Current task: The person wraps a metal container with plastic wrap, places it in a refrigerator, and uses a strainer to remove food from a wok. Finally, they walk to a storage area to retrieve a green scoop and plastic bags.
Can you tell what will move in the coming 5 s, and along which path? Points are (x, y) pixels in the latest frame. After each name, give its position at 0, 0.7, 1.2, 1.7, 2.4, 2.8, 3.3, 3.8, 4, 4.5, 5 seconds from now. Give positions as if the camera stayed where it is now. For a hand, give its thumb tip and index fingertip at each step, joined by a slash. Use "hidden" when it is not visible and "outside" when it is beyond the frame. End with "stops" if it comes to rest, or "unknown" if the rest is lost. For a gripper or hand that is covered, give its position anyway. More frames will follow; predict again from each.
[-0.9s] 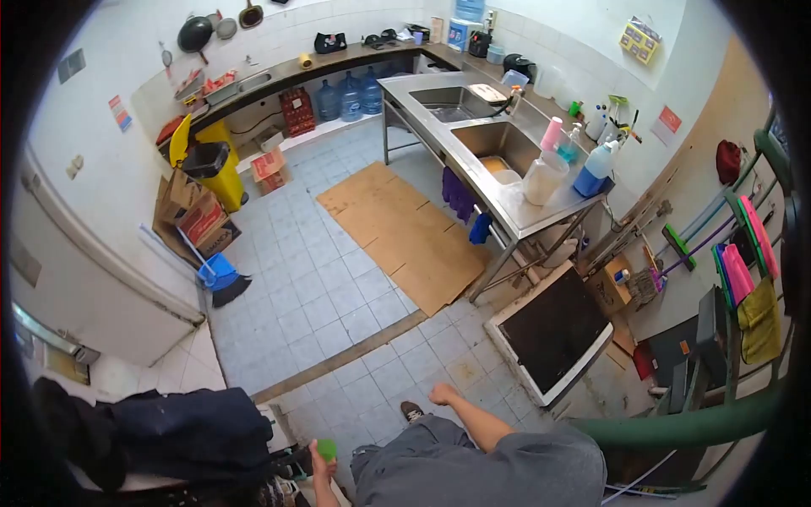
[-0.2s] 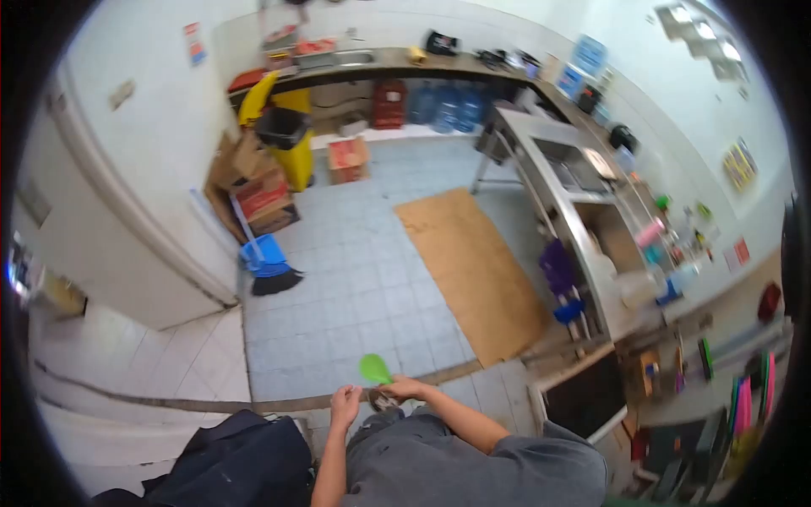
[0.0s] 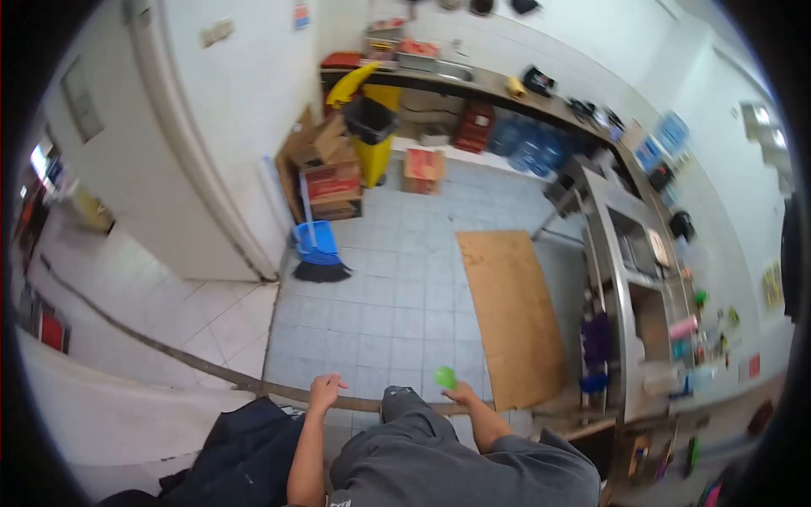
green plastic scoop: (446, 378) (258, 268) (202, 269) (149, 265) (90, 264) (87, 257) (64, 244) (67, 226) (58, 200) (66, 173) (69, 166)
left hand: (340, 376)/(340, 376) (220, 359)/(224, 367) (147, 332)/(153, 339) (122, 344)/(128, 350) (79, 327)/(82, 331) (64, 307)/(66, 309) (64, 300)/(65, 303) (51, 263)/(52, 265) (53, 250)/(53, 252) (57, 216)/(58, 218) (60, 168)/(62, 166)
right hand: (441, 388)/(447, 386) (263, 265)/(270, 268) (204, 271)/(209, 271) (149, 266)/(154, 265) (91, 264)/(92, 264) (87, 257)/(88, 257) (64, 243)/(66, 243) (67, 228)/(68, 227) (55, 202)/(58, 202) (67, 170)/(67, 169) (69, 164)/(70, 164)

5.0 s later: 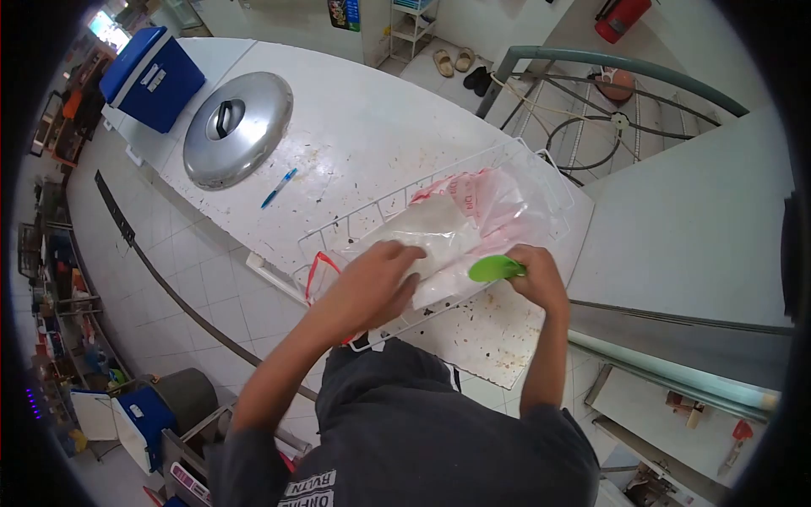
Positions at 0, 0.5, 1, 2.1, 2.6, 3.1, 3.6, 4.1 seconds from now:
green plastic scoop: (494, 269) (481, 260) (470, 251) (591, 249) (644, 281) (658, 289) (624, 246) (448, 237)
clear plastic bag: (446, 241) (438, 256) (455, 237) (545, 247) (585, 261) (586, 262) (553, 222) (468, 209)
white plastic bag: (428, 226) (428, 226) (428, 226) (428, 226) (451, 264) (421, 217) (357, 135) (137, 264)
left hand: (413, 276)/(417, 252) (394, 250)/(397, 242) (423, 228)/(409, 220) (448, 219)/(449, 215) (414, 258)/(425, 254) (370, 208)/(388, 196) (242, 147)/(242, 96) (98, 341)/(84, 326)
right hand: (513, 271)/(506, 261) (501, 271)/(497, 257) (486, 262)/(482, 226) (574, 248)/(580, 238) (627, 274)/(625, 254) (633, 279)/(634, 262) (603, 245)/(606, 228) (466, 241)/(479, 183)

